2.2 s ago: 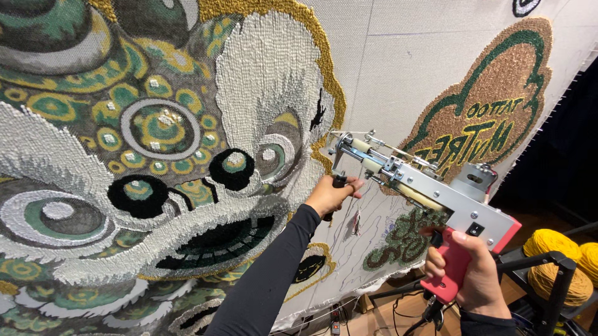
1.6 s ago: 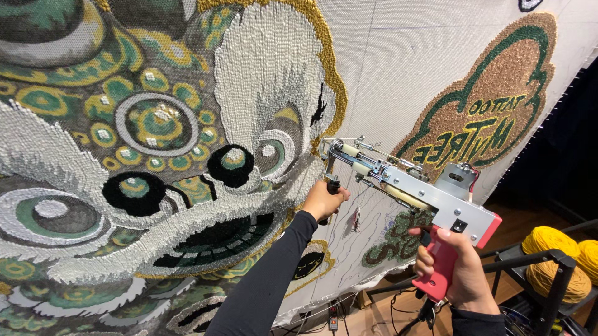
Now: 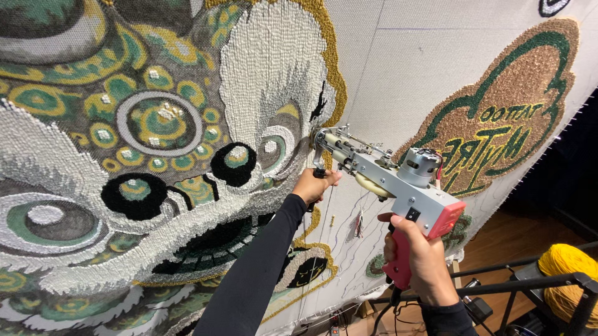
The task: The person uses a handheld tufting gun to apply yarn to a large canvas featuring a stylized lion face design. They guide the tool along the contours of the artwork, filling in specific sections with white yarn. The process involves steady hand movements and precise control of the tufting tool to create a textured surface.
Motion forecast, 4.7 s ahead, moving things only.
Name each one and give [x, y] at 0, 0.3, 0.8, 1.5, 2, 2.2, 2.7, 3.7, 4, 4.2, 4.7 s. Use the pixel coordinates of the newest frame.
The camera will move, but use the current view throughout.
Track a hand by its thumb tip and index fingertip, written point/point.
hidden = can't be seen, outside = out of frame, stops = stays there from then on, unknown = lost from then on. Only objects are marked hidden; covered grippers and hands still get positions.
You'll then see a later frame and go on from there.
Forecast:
tufting gun with pink handle: [397, 186] [391, 186] [397, 182] [395, 181] [396, 180] [395, 179] [396, 179] [424, 185] [454, 196] [466, 205] [446, 203]
white yarn strand: [318, 243] [315, 244] [319, 237] [314, 236] [315, 235] [315, 235] [317, 235] [329, 242] [340, 257] [343, 261] [333, 265]
left hand: [339, 175]/[335, 180] [332, 168]/[332, 174] [334, 162]/[333, 167] [335, 157]/[332, 165] [333, 157]/[332, 164] [334, 156]/[330, 171] [334, 156]/[332, 162] [355, 172]/[354, 168] [366, 178]/[371, 179] [373, 180]/[374, 185] [359, 193]/[362, 197]
right hand: [395, 220]/[382, 220] [388, 218]/[381, 225] [391, 213]/[381, 219] [391, 211]/[382, 216] [392, 210]/[382, 217] [392, 210]/[382, 216] [393, 209]/[382, 215] [436, 223]/[426, 230] [473, 238]/[434, 231] [486, 251]/[441, 239] [468, 246]/[447, 248]

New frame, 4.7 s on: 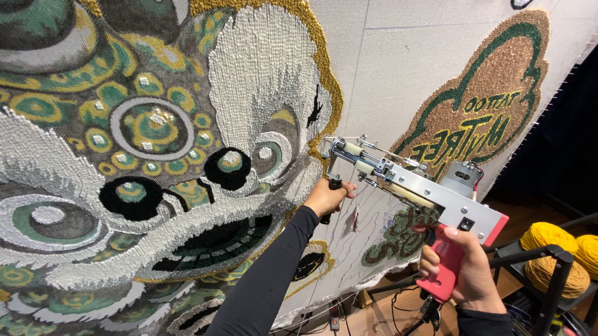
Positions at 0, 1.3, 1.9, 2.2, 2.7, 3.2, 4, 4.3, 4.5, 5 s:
tufting gun with pink handle: [432, 191] [395, 182] [377, 181] [381, 177] [381, 173] [383, 171] [404, 175] [435, 181] [448, 187] [437, 191]
white yarn strand: [327, 257] [316, 248] [304, 237] [306, 233] [305, 230] [304, 230] [319, 232] [330, 243] [336, 249] [330, 256]
left hand: [350, 186]/[354, 190] [335, 175]/[333, 180] [322, 163]/[316, 175] [322, 159]/[316, 172] [320, 155]/[314, 170] [321, 153]/[312, 168] [341, 161]/[339, 153] [356, 169]/[358, 172] [363, 172]/[362, 176] [357, 181]/[356, 185]
right hand: [451, 229]/[433, 233] [394, 214]/[385, 217] [373, 210]/[367, 217] [374, 206]/[365, 211] [378, 202]/[366, 211] [380, 198]/[364, 207] [405, 207]/[399, 213] [450, 218]/[421, 217] [463, 227]/[426, 222] [450, 225]/[435, 231]

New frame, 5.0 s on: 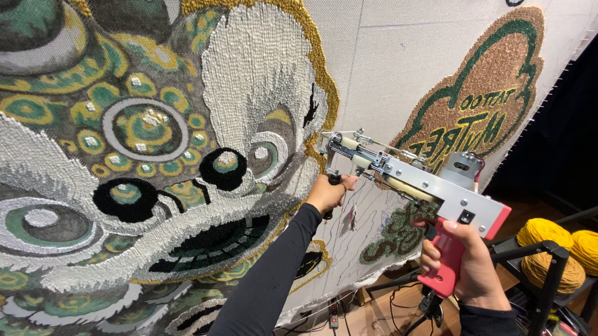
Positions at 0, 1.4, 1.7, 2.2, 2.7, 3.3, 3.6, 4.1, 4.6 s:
tufting gun with pink handle: [435, 188] [379, 176] [376, 179] [380, 175] [381, 174] [429, 187] [440, 191] [431, 189] [425, 181]
white yarn strand: [329, 254] [309, 237] [304, 234] [305, 231] [306, 232] [326, 246] [328, 250] [325, 256] [323, 254]
left hand: [355, 179]/[355, 182] [324, 165]/[322, 170] [321, 160]/[318, 167] [322, 157]/[320, 164] [324, 154]/[321, 163] [349, 172]/[349, 176] [354, 177]/[351, 182] [350, 183]/[348, 191] [347, 178]/[342, 188]
right hand: [449, 222]/[433, 228] [373, 208]/[368, 212] [372, 206]/[366, 216] [374, 202]/[367, 211] [376, 202]/[368, 208] [438, 224]/[410, 220] [453, 229]/[418, 224] [442, 221]/[432, 227] [438, 212]/[421, 219]

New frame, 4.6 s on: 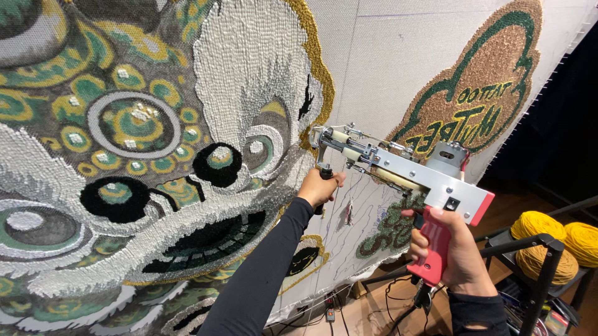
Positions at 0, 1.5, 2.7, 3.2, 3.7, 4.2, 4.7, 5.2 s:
tufting gun with pink handle: [422, 177] [377, 166] [444, 182] [431, 182] [426, 179] [387, 174] [373, 172] [376, 169]
white yarn strand: [320, 252] [298, 226] [332, 246] [326, 250] [321, 252] [310, 241] [300, 231] [300, 227]
left hand: [344, 174]/[339, 185] [313, 154]/[303, 164] [358, 172]/[356, 173] [350, 180]/[349, 186] [345, 181]/[344, 186] [327, 167]/[324, 172] [316, 159]/[313, 168] [317, 153]/[311, 167]
right hand: [437, 209]/[419, 216] [376, 198]/[360, 204] [459, 223]/[426, 220] [445, 219]/[416, 220] [438, 213]/[408, 215] [382, 204]/[377, 210] [368, 201]/[360, 210] [370, 197]/[359, 204]

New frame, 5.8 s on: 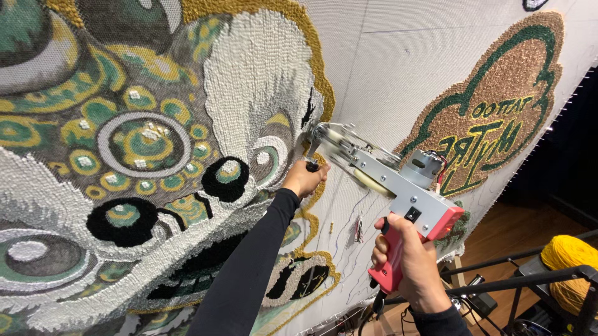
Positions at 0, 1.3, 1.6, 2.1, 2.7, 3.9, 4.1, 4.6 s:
tufting gun with pink handle: [394, 184] [469, 205] [469, 206] [451, 201] [445, 196] [400, 185] stops
white yarn strand: [311, 245] [346, 266] [346, 270] [335, 270] [332, 270] [314, 251] stops
left hand: [329, 167]/[321, 181] [374, 195]/[371, 196] [373, 195]/[372, 195] [361, 199]/[358, 204] [358, 195]/[354, 199] [331, 174]/[326, 181] [330, 171]/[323, 183] [333, 168]/[325, 182]
right hand: [394, 217]/[379, 226] [490, 252]/[457, 248] [488, 252]/[460, 251] [470, 243]/[433, 243] [461, 235]/[425, 237] [400, 219]/[384, 229] stops

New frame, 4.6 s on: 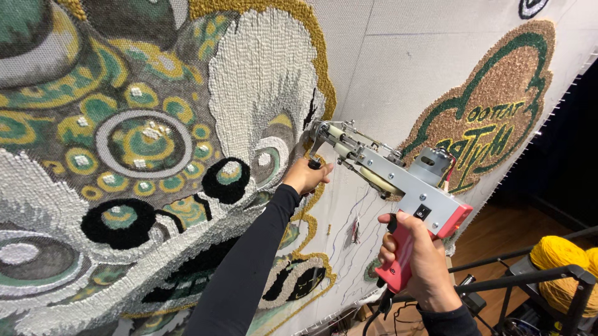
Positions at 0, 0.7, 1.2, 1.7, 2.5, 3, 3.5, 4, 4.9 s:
tufting gun with pink handle: [404, 182] [448, 196] [437, 207] [300, 218] [309, 248] [329, 246] [399, 243] [115, 316] outside
white yarn strand: [315, 245] [337, 258] [332, 285] [269, 307] [268, 317] [286, 320] [302, 327] [383, 328] [380, 332]
left hand: [333, 166]/[325, 179] [365, 177]/[369, 180] [343, 205]/[348, 199] [247, 251]/[252, 247] [251, 271]/[251, 276] [268, 268]/[270, 269] [309, 246]/[312, 252] outside outside
right hand: [403, 217]/[384, 222] [461, 241]/[429, 233] [541, 255]/[449, 230] [332, 164]/[332, 137] [319, 163]/[318, 129] [340, 185]/[343, 158] outside [525, 290]/[520, 289] [422, 135]/[420, 156]

